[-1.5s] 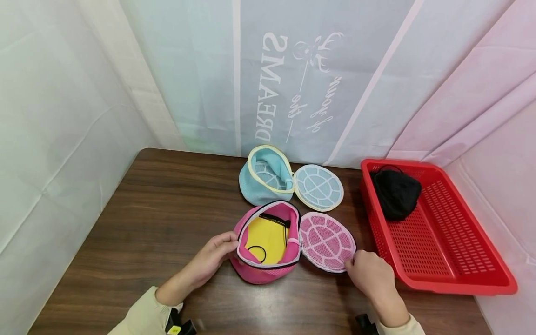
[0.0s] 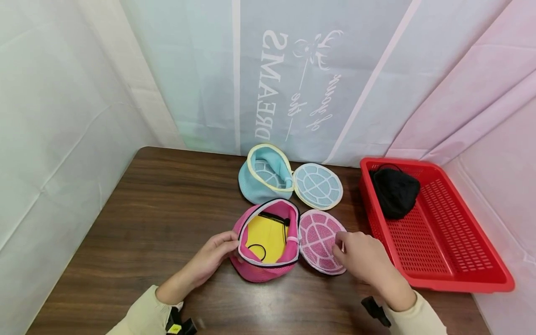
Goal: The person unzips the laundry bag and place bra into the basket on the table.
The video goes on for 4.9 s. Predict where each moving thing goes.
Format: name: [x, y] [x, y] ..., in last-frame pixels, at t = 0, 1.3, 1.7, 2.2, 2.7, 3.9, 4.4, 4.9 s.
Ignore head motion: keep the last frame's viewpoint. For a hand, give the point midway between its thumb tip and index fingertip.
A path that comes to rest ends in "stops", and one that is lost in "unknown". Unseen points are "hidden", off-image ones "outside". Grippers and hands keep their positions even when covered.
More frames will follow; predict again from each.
yellow bra with black straps: [267, 237] [267, 237] [267, 237] [266, 240] [266, 240] [270, 239] [279, 235] [291, 236]
right hand: [341, 252] [280, 227] [277, 231] [269, 229] [269, 230] [278, 228] [294, 224] [303, 227]

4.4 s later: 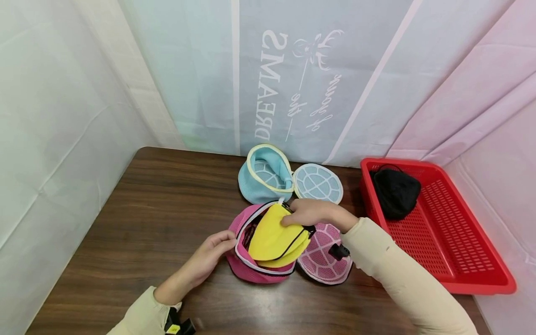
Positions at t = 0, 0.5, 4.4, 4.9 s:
yellow bra with black straps: [278, 236] [291, 238] hidden hidden

